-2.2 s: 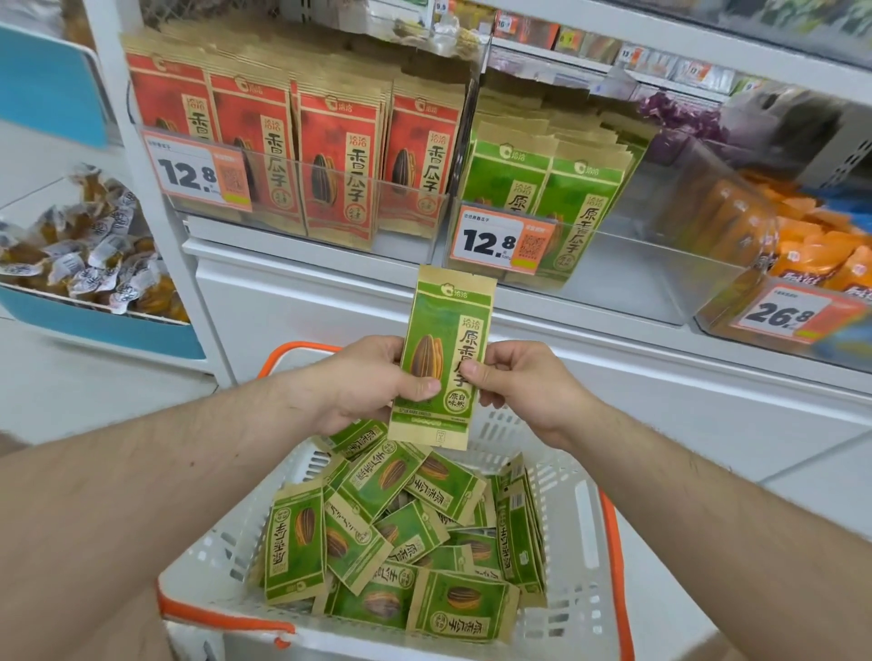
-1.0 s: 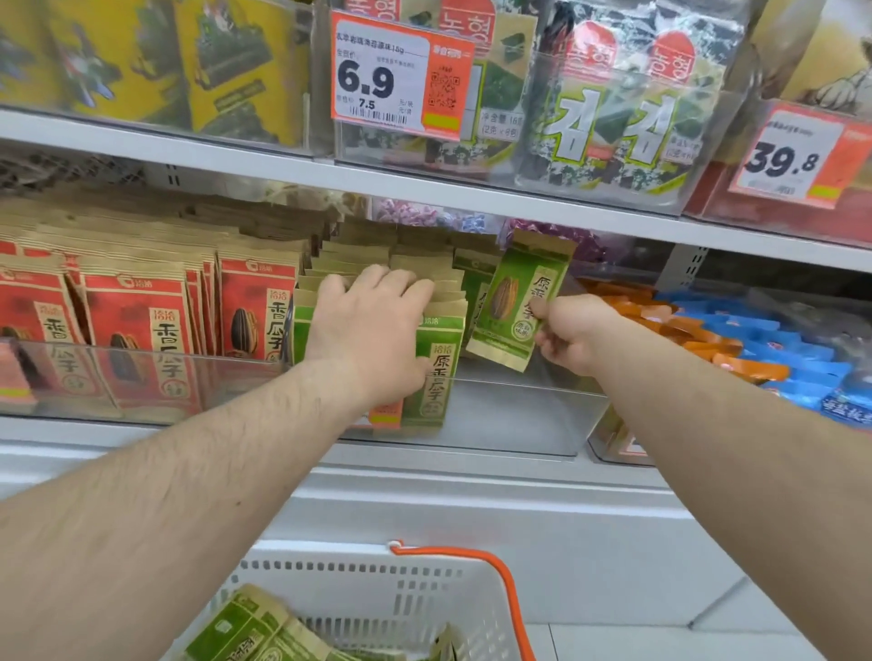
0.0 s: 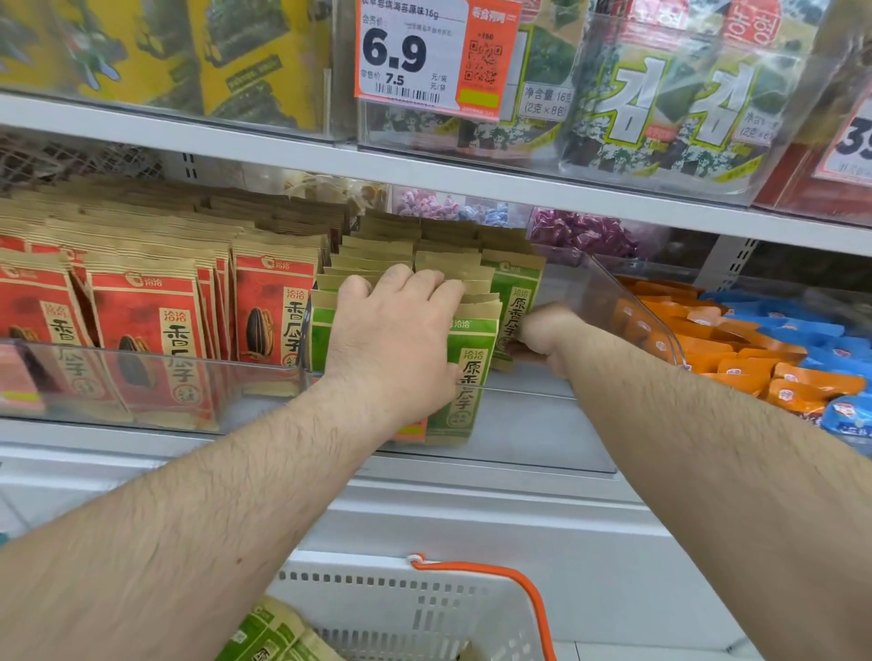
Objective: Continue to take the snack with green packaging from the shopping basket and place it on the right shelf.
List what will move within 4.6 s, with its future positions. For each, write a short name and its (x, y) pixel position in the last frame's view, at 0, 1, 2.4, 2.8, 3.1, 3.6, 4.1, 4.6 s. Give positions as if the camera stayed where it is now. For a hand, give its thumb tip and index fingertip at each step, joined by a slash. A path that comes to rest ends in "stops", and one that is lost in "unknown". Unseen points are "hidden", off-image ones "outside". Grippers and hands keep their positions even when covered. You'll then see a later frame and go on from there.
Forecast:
green sunflower seed packet: hidden hidden outside (251, 580) (262, 554) (431, 492) (630, 314) (538, 312)
left hand: (473, 350)/(464, 268) (366, 485)/(368, 382) outside (241, 597)/(241, 566) (250, 588)/(256, 550) (401, 542)/(393, 524) (488, 398)/(471, 317) (451, 396)/(453, 282)
right hand: (517, 333)/(516, 326) (506, 404)/(517, 373) outside (354, 525)/(395, 502) (319, 549)/(307, 556) (472, 492)/(461, 503) (633, 339)/(644, 322) (544, 320)/(555, 313)

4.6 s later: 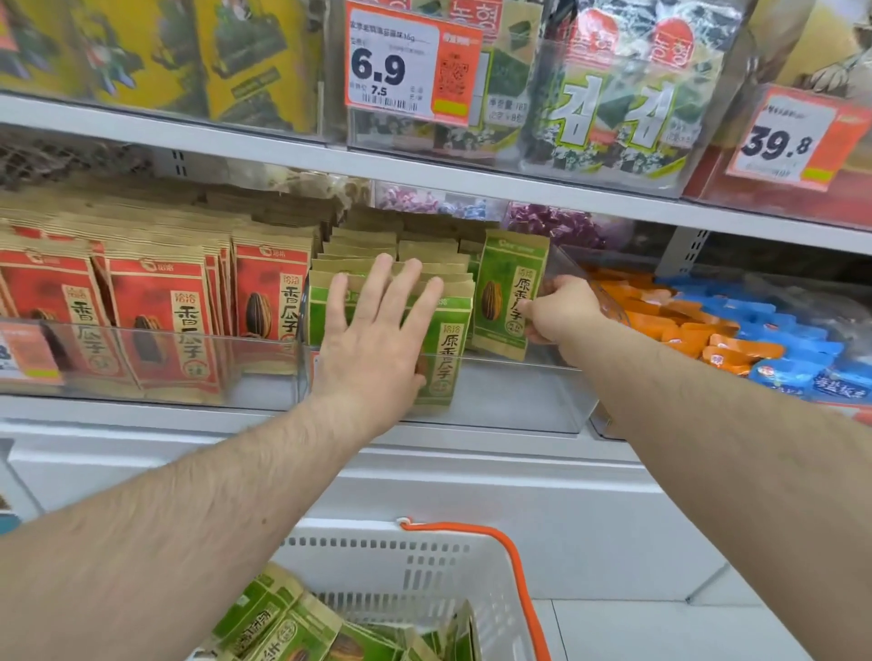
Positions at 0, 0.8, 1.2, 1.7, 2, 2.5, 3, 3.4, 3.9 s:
green sunflower seed packet: (508, 294) (484, 302) stops
green sunflower seed packet: outside outside outside outside outside outside outside (317, 567) (397, 458)
left hand: (432, 365)/(431, 265) (428, 362)/(429, 264) (435, 365)/(434, 263) (379, 469)/(392, 371) (298, 565)/(317, 493) (271, 628)/(298, 571) (233, 628)/(258, 561) (290, 592)/(285, 565) (374, 464)/(381, 449)
right hand: (514, 302)/(523, 295) (500, 321)/(490, 321) (506, 325)/(502, 327) (488, 328)/(481, 313) (392, 503)/(380, 495) outside outside/(346, 657) (327, 562)/(319, 553) (420, 456)/(417, 459)

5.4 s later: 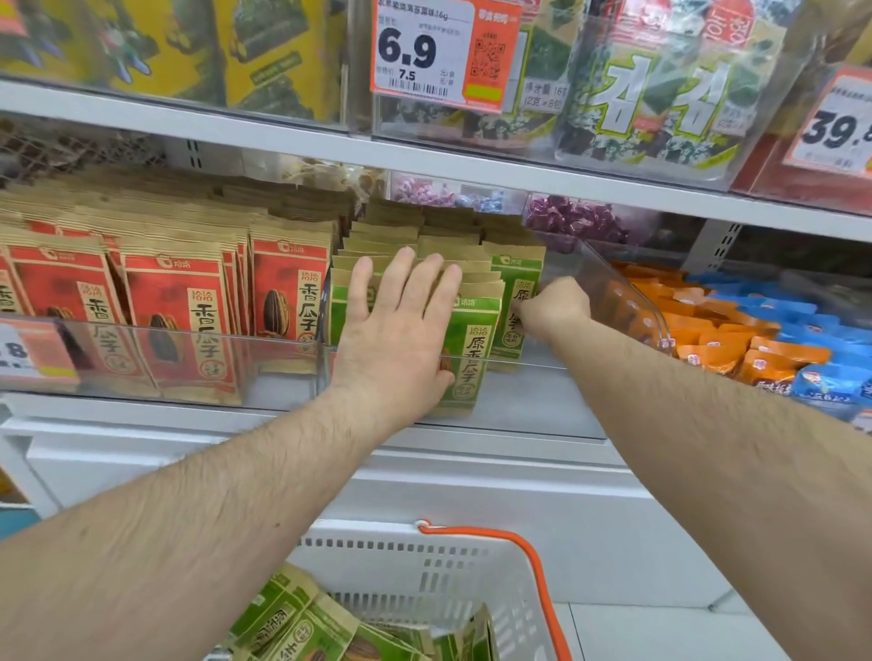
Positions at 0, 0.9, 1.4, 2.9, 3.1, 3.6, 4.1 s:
green sunflower seed packet: (311, 636) (311, 636) (311, 636) (326, 528) (328, 525) (395, 504) (599, 300)
left hand: (461, 361)/(450, 249) (459, 359)/(455, 242) (325, 536)/(339, 456) (278, 629)/(263, 552) (288, 610)/(292, 573) (360, 568)/(381, 530) (475, 378)/(460, 328)
right hand: (516, 301)/(521, 309) (552, 293)/(550, 280) (394, 464)/(380, 447) (249, 572)/(269, 579) (259, 568)/(281, 568) (397, 535)/(400, 519) (608, 330)/(613, 310)

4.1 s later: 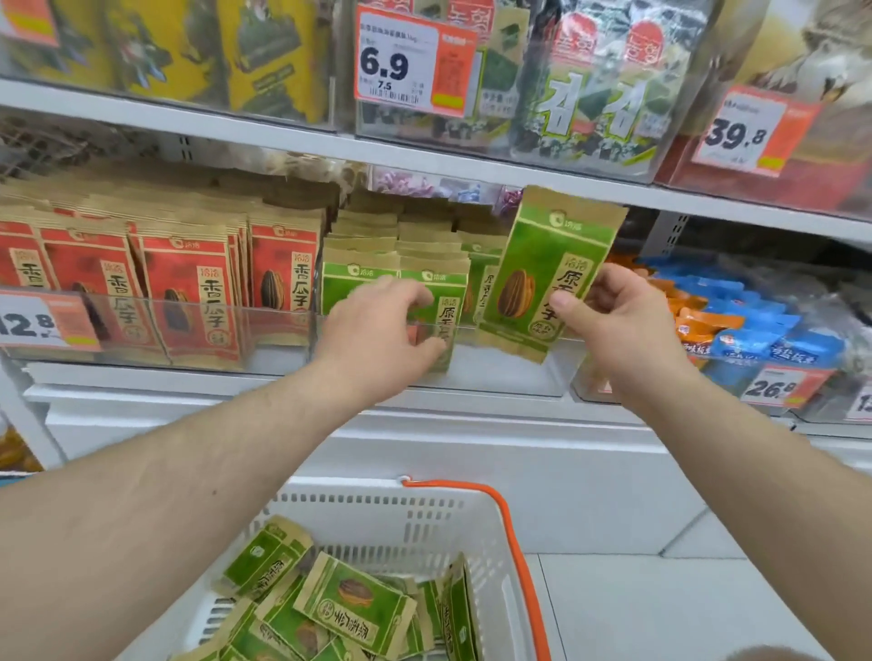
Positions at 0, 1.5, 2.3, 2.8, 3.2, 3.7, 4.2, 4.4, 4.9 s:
green sunflower seed packet: (548, 274) (484, 289) (488, 294) (488, 294) (488, 294) (488, 294) (488, 294) (488, 294) hidden
green sunflower seed packet: (354, 605) (354, 605) (354, 605) (354, 599) (335, 604) (316, 572) (343, 476) (372, 461) (513, 260)
left hand: (445, 336)/(432, 296) (425, 333)/(415, 236) (322, 482)/(320, 388) (266, 537)/(284, 489) (266, 537)/(281, 500) (306, 602)/(305, 562) (341, 485)/(342, 467) (371, 467)/(373, 450) (455, 311)/(434, 279)
right hand: (550, 295)/(554, 279) (485, 312)/(492, 307) (377, 469)/(371, 464) (368, 617)/(390, 591) (352, 611)/(359, 589) (315, 565)/(312, 537) (364, 439)/(388, 404) (394, 443)/(395, 444) (523, 266)/(520, 253)

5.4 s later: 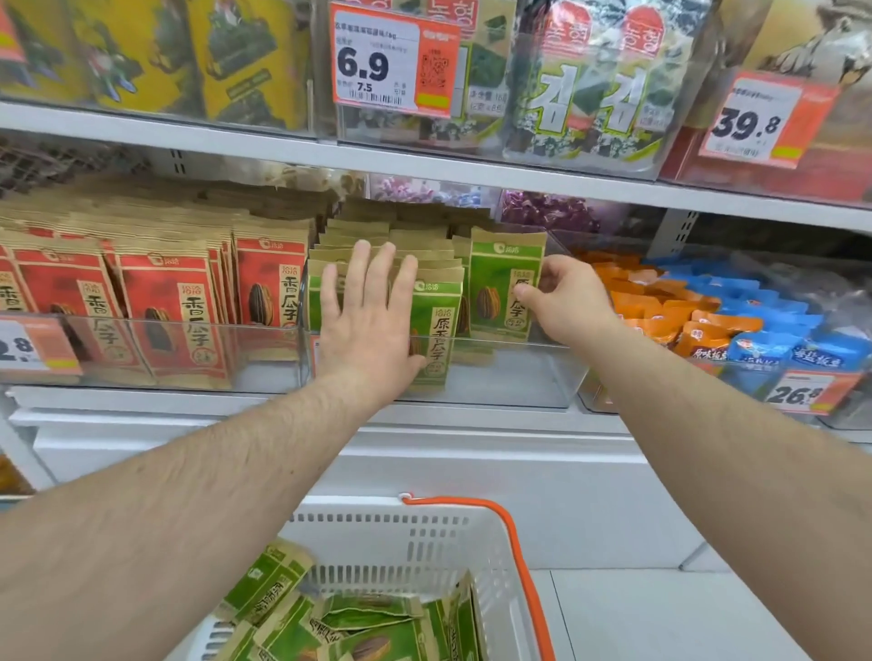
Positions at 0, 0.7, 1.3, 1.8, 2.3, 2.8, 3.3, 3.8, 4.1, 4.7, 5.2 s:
green sunflower seed packet: (503, 285) (483, 306) (485, 305) (485, 305) (485, 305) (485, 305) (485, 305) (485, 305) (485, 305) (485, 305) hidden
green sunflower seed packet: outside outside outside outside outside outside (312, 589) (353, 468) (426, 371) (530, 280) (487, 318)
left hand: (431, 350)/(403, 245) (427, 349)/(402, 247) (428, 350)/(403, 243) (299, 509)/(301, 416) (255, 590)/(267, 535) (251, 594)/(260, 539) (308, 592)/(301, 547) (345, 464)/(350, 445) (414, 370)/(419, 351) (439, 346)/(439, 333) (444, 367)/(441, 344)
right hand: (513, 285)/(516, 279) (484, 303)/(500, 310) (511, 301)/(534, 275) (368, 513)/(362, 508) outside (340, 611)/(339, 632) (340, 502)/(342, 519) (373, 414)/(377, 418) (438, 338)/(435, 342) (546, 269)/(543, 251) (499, 300)/(506, 312)

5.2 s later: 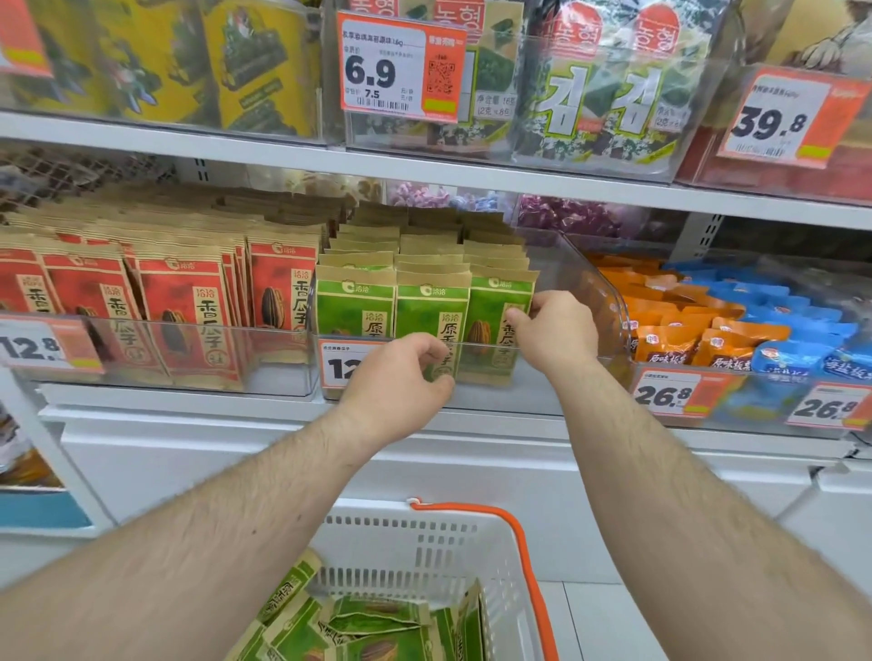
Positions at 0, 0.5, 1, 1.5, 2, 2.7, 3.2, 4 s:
green sunflower seed packet: outside outside outside outside outside (247, 655) (333, 564) (523, 307)
left hand: (450, 372)/(448, 349) (449, 379)/(448, 352) (454, 397)/(451, 368) (280, 581)/(296, 548) (247, 588)/(263, 556) (248, 613)/(258, 581) (345, 561)/(342, 527) (474, 367)/(454, 339)
right hand: (509, 305)/(516, 318) (503, 308)/(518, 325) (520, 301)/(541, 276) (335, 626)/(342, 633) outside (304, 583)/(289, 582) (342, 461)/(326, 459) (568, 251)/(554, 250)

